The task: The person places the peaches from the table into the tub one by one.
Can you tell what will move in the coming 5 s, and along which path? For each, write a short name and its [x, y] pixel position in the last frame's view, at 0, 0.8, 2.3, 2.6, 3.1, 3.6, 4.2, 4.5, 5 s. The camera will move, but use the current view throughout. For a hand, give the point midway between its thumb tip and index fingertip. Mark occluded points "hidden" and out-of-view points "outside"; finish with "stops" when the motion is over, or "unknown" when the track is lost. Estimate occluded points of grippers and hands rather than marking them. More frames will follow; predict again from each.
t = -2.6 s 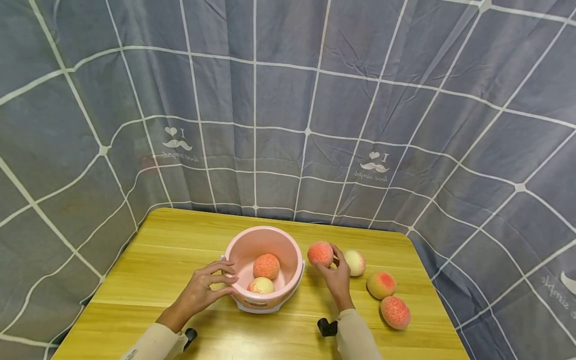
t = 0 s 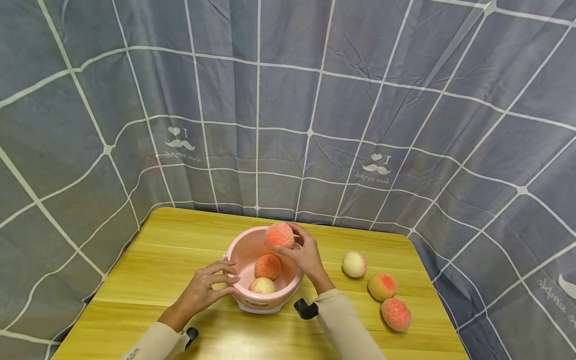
red and cream speckled peach: [280, 238] [264, 240] [250, 268] stops
right hand: [278, 235] [262, 239] [268, 242] [273, 242] [283, 246] [297, 251] [316, 257] [323, 260] [338, 267]

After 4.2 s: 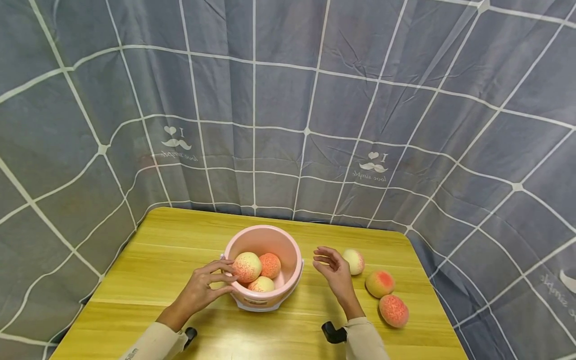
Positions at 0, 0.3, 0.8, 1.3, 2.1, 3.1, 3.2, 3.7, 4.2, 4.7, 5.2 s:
red-orange speckled peach: [393, 311] [393, 311] [393, 311] [393, 311] [393, 311] [393, 311] [393, 311] [393, 310] [391, 312] [390, 313] [380, 310]
right hand: [313, 256] [320, 259] [335, 265] [350, 269] [367, 275] [384, 284] [385, 285] [389, 295] [386, 301] [386, 302] [377, 300]

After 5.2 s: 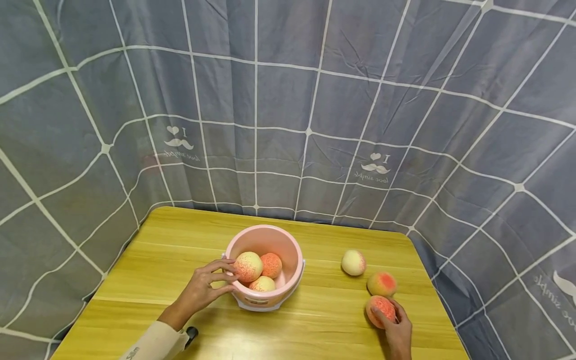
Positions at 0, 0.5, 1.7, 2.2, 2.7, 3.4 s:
red-orange speckled peach: [381, 311] [371, 309] [341, 294] [336, 288] [332, 272] [326, 254]
right hand: [379, 301] [370, 298] [341, 286] [334, 279] [329, 266] [323, 251]

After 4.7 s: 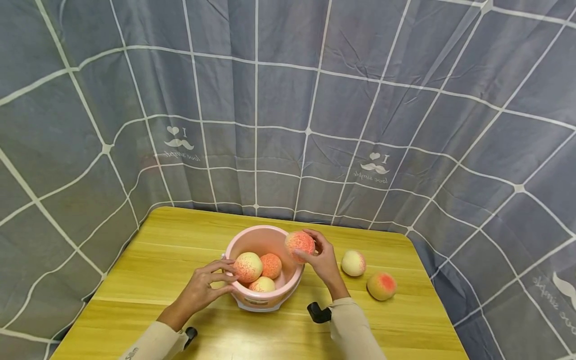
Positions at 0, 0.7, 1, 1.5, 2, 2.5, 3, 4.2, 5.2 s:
red-orange speckled peach: [300, 246] [288, 246] [288, 246] [278, 271] stops
right hand: [297, 241] [283, 241] [283, 242] [286, 240] [291, 242] [301, 243] [315, 244] [342, 253] [366, 261]

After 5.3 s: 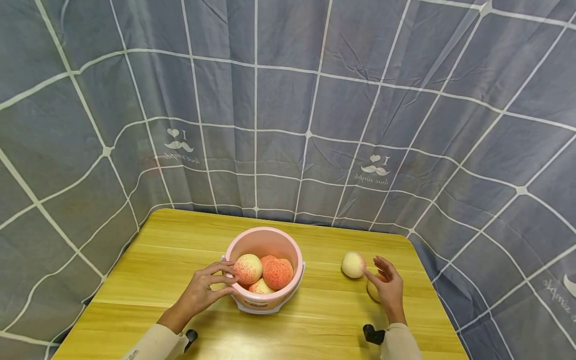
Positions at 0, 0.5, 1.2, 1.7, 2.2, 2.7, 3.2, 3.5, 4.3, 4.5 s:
yellow peach with red patch: [377, 290] [377, 290] [377, 290] [383, 288] [382, 288] [382, 288] [380, 289] [377, 289] [368, 276] [363, 271]
right hand: [369, 264] [377, 270] [380, 277] [382, 282] [381, 283] [383, 285] [380, 285] [378, 285] [369, 273] [363, 268]

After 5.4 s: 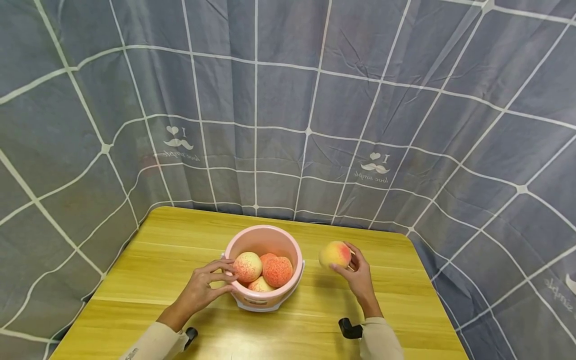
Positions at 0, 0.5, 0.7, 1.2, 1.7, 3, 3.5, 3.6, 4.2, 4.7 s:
yellow peach with red patch: [335, 256] [321, 249] [314, 247] [291, 250] [274, 257] [258, 274] stops
right hand: [336, 254] [321, 247] [313, 246] [291, 247] [272, 255] [270, 262] [295, 256] [306, 255] [341, 257] [351, 257]

